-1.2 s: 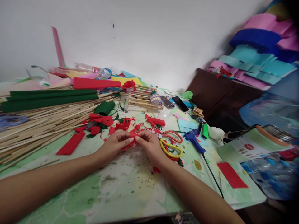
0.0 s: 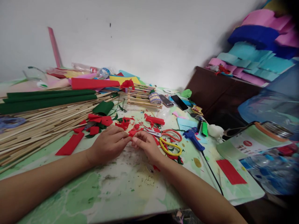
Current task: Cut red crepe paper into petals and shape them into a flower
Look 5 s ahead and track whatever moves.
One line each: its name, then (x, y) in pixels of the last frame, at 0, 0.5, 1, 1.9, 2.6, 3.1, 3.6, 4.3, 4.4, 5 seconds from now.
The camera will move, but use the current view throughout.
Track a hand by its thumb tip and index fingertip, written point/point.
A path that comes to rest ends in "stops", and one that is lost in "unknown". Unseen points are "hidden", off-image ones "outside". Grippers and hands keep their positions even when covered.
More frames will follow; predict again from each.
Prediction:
small red crepe paper piece: (132, 133) (131, 135) (134, 136) (133, 138) (132, 135) (128, 129) (126, 125) (124, 120) (123, 117) (130, 110)
yellow-handled scissors: (166, 142) (166, 142) (166, 142) (166, 142) (166, 142) (161, 139) (161, 138) (154, 130) (156, 129) (150, 138)
left hand: (127, 140)/(131, 141) (126, 144)/(134, 147) (130, 149)/(135, 148) (134, 141)/(134, 139) (134, 139)/(133, 134) (130, 134)/(127, 130) (126, 131)/(124, 126) (122, 125)/(121, 122) (124, 123)/(121, 119) (132, 117)/(129, 112)
right hand: (132, 139)/(135, 141) (132, 139)/(135, 137) (139, 134)/(140, 130) (136, 137)/(137, 133) (134, 139)/(136, 132) (166, 136)/(164, 133) (169, 143)/(163, 132) (155, 133)/(154, 121) (153, 132)/(150, 126) (138, 150)/(144, 131)

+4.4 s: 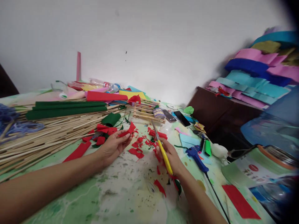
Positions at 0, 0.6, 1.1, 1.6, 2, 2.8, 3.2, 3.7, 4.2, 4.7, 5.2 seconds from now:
small red crepe paper piece: (129, 130) (137, 125) (139, 132) (139, 132) (137, 131) stops
yellow-handled scissors: (160, 145) (153, 154) (152, 154) stops
left hand: (129, 136)/(127, 132) (138, 131)/(136, 126) (143, 137)/(141, 133) (143, 137)/(141, 133) (141, 136)/(139, 134) (139, 134)/(138, 133) (138, 134)/(137, 133) (138, 132)/(135, 133) (138, 135)/(137, 136) (138, 134)/(136, 136) (137, 132)/(135, 131)
right hand: (157, 147)/(154, 140) (141, 165)/(148, 145) (139, 167)/(146, 152) (141, 165)/(146, 156) (142, 164)/(149, 159) (141, 165)/(149, 159) (142, 164)/(150, 160) stops

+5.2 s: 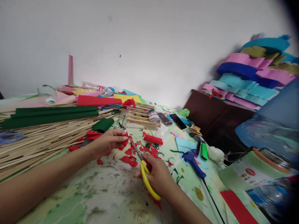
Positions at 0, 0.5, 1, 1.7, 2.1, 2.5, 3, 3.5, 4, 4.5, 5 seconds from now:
small red crepe paper piece: (126, 136) (127, 140) (127, 141) (138, 160) (141, 163) (140, 161) (135, 149) (127, 138) (128, 140) (127, 141) (127, 143)
yellow-handled scissors: (143, 164) (143, 163) (143, 163) (150, 157) (156, 153) (153, 155) (151, 156) (145, 162) (143, 164) stops
left hand: (129, 137)/(127, 137) (131, 143)/(129, 142) (131, 142)/(129, 142) (141, 160)/(138, 159) (143, 166)/(141, 162) (142, 167)/(139, 163) (136, 154)/(134, 152) (129, 142)/(127, 138) (131, 146)/(128, 141) (130, 147)/(130, 140) (132, 148)/(133, 141)
right hand: (134, 171)/(144, 170) (133, 173)/(141, 169) (135, 170)/(142, 169) (140, 164)/(144, 151) (146, 159)/(151, 149) (143, 162)/(146, 150) (142, 160)/(147, 150) (138, 166)/(144, 150) (134, 170)/(141, 157) (133, 172)/(140, 161) (133, 172)/(140, 164)

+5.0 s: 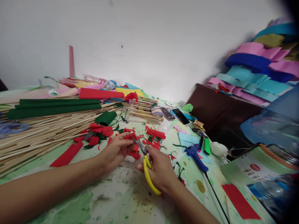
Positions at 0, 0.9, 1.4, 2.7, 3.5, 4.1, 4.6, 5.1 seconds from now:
small red crepe paper piece: (130, 136) (130, 137) (131, 133) (131, 130) (131, 131) stops
left hand: (135, 142)/(136, 135) (135, 142)/(136, 135) (134, 137)/(134, 133) (134, 133)/(133, 131) stops
right hand: (137, 165)/(144, 157) (137, 165)/(144, 159) (138, 162)/(146, 160) (138, 161)/(146, 162) (138, 162)/(147, 161) (141, 160)/(149, 162) (141, 159)/(149, 162) (138, 163)/(147, 161)

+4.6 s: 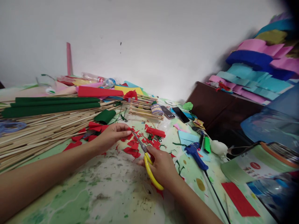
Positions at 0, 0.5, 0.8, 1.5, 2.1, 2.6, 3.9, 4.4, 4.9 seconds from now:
small red crepe paper piece: (130, 131) (131, 131) (130, 131) (130, 132) (129, 134) (129, 136) hidden (139, 151) (141, 153)
yellow-handled scissors: (147, 156) (147, 156) (147, 157) (157, 147) (159, 145) (163, 142) (162, 143) (151, 154) (151, 157)
left hand: (132, 132)/(131, 131) (134, 133)/(131, 133) (133, 133)/(131, 134) (134, 135)/(132, 130) (132, 136)/(130, 132) (130, 134)/(130, 133) (125, 150)/(119, 155) (142, 151)/(140, 150) (145, 159)/(144, 156)
right hand: (141, 158)/(149, 161) (138, 162)/(147, 160) (139, 160)/(149, 161) (151, 146)/(155, 145) (158, 146)/(160, 140) (161, 142)/(164, 135) (161, 143)/(162, 137) (141, 158)/(143, 147) (142, 160)/(144, 148)

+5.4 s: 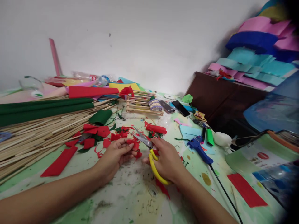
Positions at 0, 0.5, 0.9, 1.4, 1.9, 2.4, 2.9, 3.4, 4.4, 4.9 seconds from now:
left hand: (135, 146)/(133, 144) (135, 145)/(135, 148) (135, 146)/(135, 147) (135, 145)/(135, 149) (135, 145)/(135, 150) (134, 145)/(136, 149) (133, 143)/(135, 148) (134, 143)/(134, 147) (135, 145)/(135, 150) (136, 145)/(135, 151)
right hand: (145, 157)/(150, 144) (145, 161)/(147, 144) (146, 160)/(147, 145) (145, 161)/(146, 146) (142, 163)/(147, 155) (144, 161)/(148, 155) (144, 162)/(148, 156) (142, 165)/(149, 159) (144, 162)/(149, 159) (143, 162)/(150, 159)

